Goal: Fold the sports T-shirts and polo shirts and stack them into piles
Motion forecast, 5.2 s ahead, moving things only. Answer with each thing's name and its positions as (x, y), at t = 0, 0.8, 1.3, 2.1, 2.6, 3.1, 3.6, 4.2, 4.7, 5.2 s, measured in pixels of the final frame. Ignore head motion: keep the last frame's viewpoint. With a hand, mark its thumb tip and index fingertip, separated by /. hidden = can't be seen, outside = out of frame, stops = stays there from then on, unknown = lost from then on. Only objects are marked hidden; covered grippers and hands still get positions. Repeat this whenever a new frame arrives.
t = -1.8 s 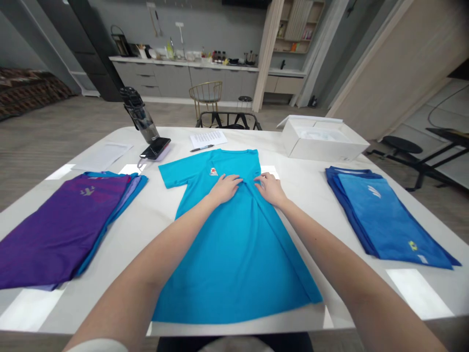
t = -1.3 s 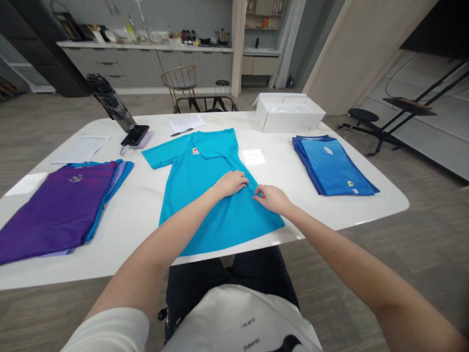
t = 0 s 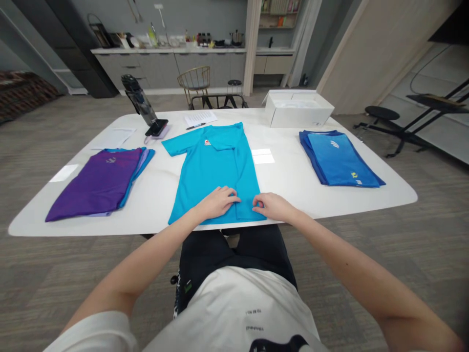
left hand: (234, 203)/(240, 203) (233, 203)/(237, 203) (230, 202)/(235, 203) (217, 135)/(217, 133) (212, 128)/(211, 130) (208, 126)/(206, 123) (241, 154)/(241, 146) (174, 137)/(176, 137) (165, 137)/(166, 140) (210, 102)/(208, 105)
right hand: (253, 210)/(254, 209) (262, 212)/(257, 212) (252, 204)/(251, 205) (242, 131)/(241, 128) (241, 125)/(241, 124) (240, 124)/(242, 124) (234, 137)/(235, 132) (208, 128)/(207, 128) (201, 125)/(201, 128) (217, 117)/(217, 119)

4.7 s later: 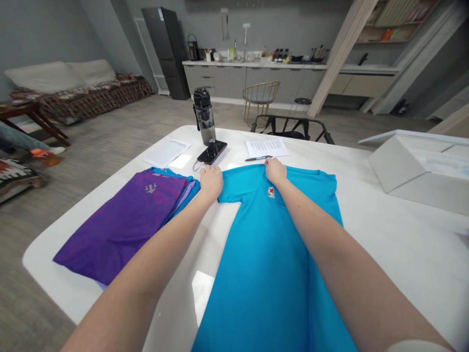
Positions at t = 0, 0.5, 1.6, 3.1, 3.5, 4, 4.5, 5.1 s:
turquoise T-shirt with white print: (271, 249) (289, 258) (287, 259) (315, 319) outside (327, 334) (334, 344) (335, 328)
left hand: (218, 172)/(218, 173) (317, 151)/(311, 156) (296, 162)/(292, 162) (245, 325)/(245, 311) outside outside outside outside
right hand: (267, 162)/(266, 164) (298, 159)/(296, 159) (341, 179)/(341, 180) (281, 277)/(277, 268) (288, 286)/(283, 275) (314, 320)/(306, 305) outside/(317, 345) outside

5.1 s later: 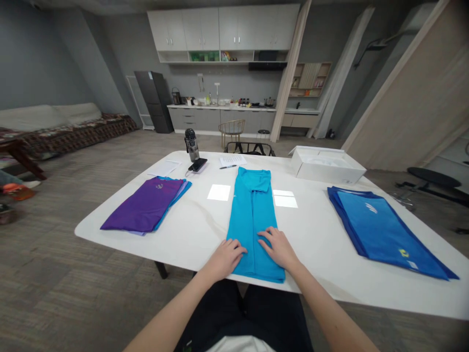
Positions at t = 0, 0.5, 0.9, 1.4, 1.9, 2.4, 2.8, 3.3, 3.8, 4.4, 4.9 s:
turquoise T-shirt with white print: (254, 217) (253, 217) (256, 198) (254, 191) (256, 174) (256, 183) (254, 185) (254, 184) (254, 183) (254, 184) (255, 229)
left hand: (242, 255)/(247, 253) (224, 246)/(234, 254) (240, 207)/(241, 210) (246, 190)/(243, 191) (247, 159)/(245, 154) (254, 180)/(252, 175) (252, 175)/(249, 172) (252, 179)/(254, 178) (254, 197)/(255, 188) (233, 199)/(237, 201) (229, 254)/(232, 258)
right hand: (260, 239)/(257, 234) (284, 251)/(280, 256) (278, 213)/(276, 218) (265, 193)/(269, 197) (269, 163)/(269, 162) (265, 179)/(264, 173) (255, 174)/(259, 171) (255, 178)/(255, 176) (255, 194)/(256, 187) (272, 203)/(269, 203) (283, 266)/(281, 270)

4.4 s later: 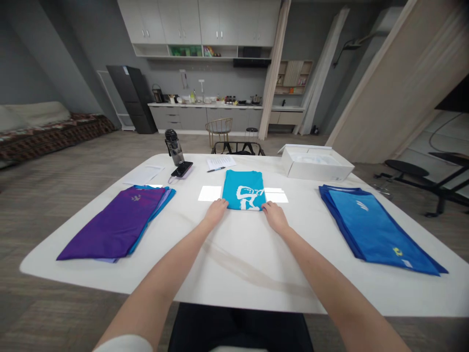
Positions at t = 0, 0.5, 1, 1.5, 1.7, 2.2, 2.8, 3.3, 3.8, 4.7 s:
turquoise T-shirt with white print: (244, 191) (248, 244) (248, 245) (279, 228) (337, 218) outside (388, 222) (364, 225) (372, 225) (372, 225)
left hand: (222, 208)/(227, 209) (220, 278)/(223, 281) (233, 213)/(226, 207) (260, 194)/(261, 186) (308, 185)/(308, 179) (397, 203)/(391, 197) (349, 195)/(343, 191) (335, 220)/(338, 205) (286, 217)/(291, 208) (125, 215)/(128, 216)
right hand: (265, 209)/(262, 209) (281, 286)/(279, 290) (262, 221)/(266, 217) (306, 208)/(299, 199) (367, 207)/(358, 192) outside (399, 190)/(394, 185) (362, 207)/(364, 202) (332, 205)/(334, 199) (172, 218)/(170, 217)

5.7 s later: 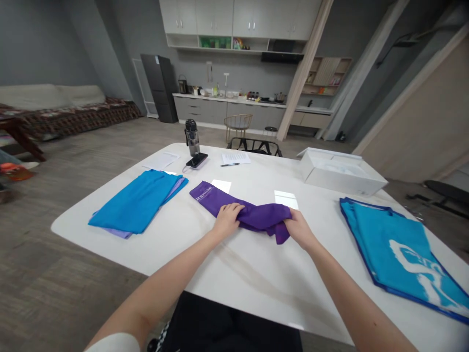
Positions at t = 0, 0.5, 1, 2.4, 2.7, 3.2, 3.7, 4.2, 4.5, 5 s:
purple T-shirt with pink patterned sleeve: (245, 212) (293, 213) (273, 225) (259, 214) (255, 212) (246, 219) (247, 216) (249, 208) (252, 208) (257, 203)
left hand: (238, 219)/(246, 207) (248, 181)/(250, 183) (244, 211)/(240, 200) (228, 191)/(230, 192) (217, 206)/(217, 213) (207, 216)/(198, 219) (216, 200)/(211, 197) (204, 193)/(202, 194) (213, 184)/(210, 186) (225, 192)/(223, 193)
right hand: (282, 218)/(274, 215) (313, 195)/(310, 200) (301, 209)/(299, 204) (252, 204)/(250, 196) (232, 201)/(230, 196) (271, 210)/(274, 213) (252, 208)/(254, 208) (319, 199)/(319, 202) (322, 207)/(322, 207) (269, 197)/(272, 197)

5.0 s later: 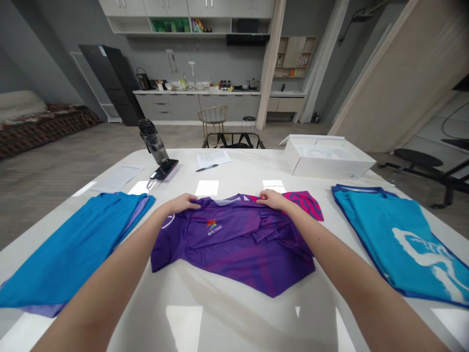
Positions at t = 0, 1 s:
purple T-shirt with pink patterned sleeve: (238, 239) (252, 222)
left hand: (202, 208)/(201, 208) (236, 189)/(233, 183)
right hand: (257, 201)/(260, 200) (254, 186)/(256, 179)

